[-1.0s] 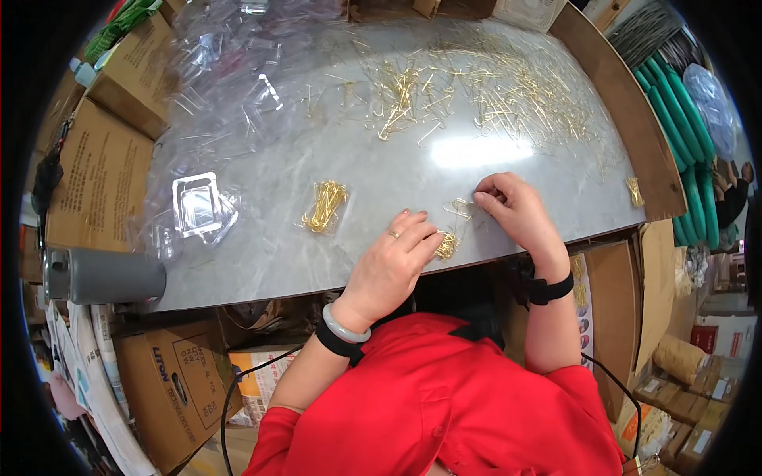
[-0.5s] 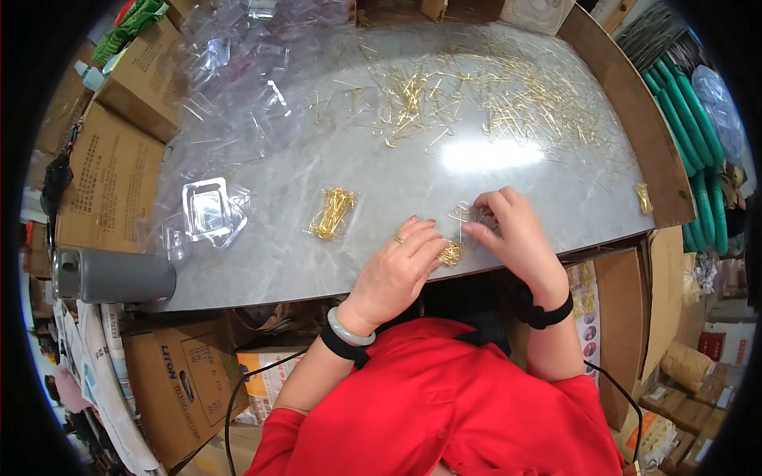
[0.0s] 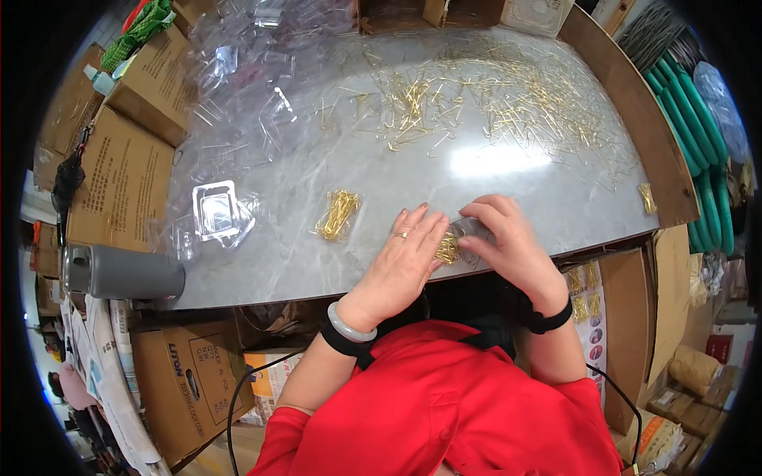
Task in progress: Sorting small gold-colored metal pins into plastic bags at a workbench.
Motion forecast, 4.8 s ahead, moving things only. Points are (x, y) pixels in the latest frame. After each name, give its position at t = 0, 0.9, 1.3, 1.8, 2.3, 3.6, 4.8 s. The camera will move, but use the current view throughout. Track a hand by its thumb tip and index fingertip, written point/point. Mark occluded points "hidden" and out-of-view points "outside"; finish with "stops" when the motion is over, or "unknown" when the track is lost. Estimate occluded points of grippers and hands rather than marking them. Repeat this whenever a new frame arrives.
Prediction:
clear plastic tray of gold pins: (338, 214) (338, 214) (338, 214) (338, 214) (338, 214) (338, 214) (417, 304)
small bunch of gold pins: (448, 248) (449, 246) (449, 245) (449, 239) (444, 240) (416, 254) (415, 264)
left hand: (437, 261)/(447, 219) (433, 261)/(447, 231) (434, 262)/(447, 232) (434, 255)/(444, 212) (433, 257)/(437, 216) (405, 262)/(400, 239) (383, 301)/(388, 305)
right hand: (468, 239)/(465, 214) (500, 260)/(504, 239) (477, 243)/(485, 234) (484, 241)/(485, 203) (459, 250)/(453, 199) (443, 260)/(429, 241) (444, 272)/(425, 253)

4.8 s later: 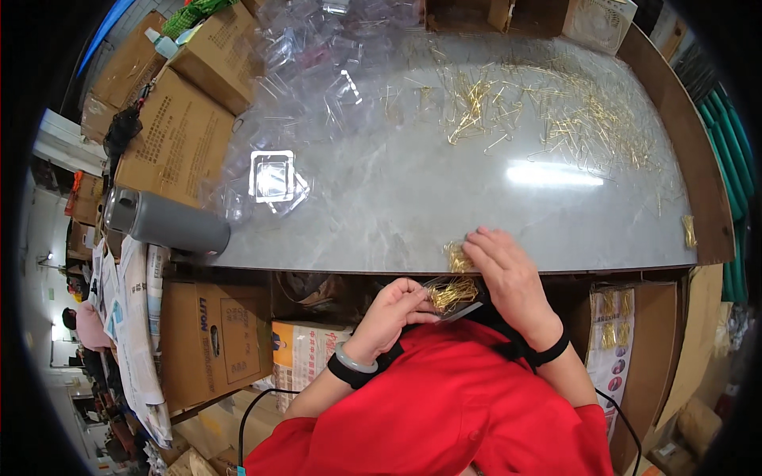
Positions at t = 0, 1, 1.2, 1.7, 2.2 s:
clear plastic tray of gold pins: (454, 296) (462, 241) (478, 241) (472, 234) (473, 232)
left hand: (421, 289)/(425, 294) (456, 242)/(450, 208) (466, 258)/(460, 215) (463, 255)/(453, 216) (460, 252)/(443, 217)
right hand: (484, 270)/(470, 247) (480, 249)/(476, 225) (494, 254)/(505, 217) (487, 256)/(485, 218) (485, 230)/(490, 201)

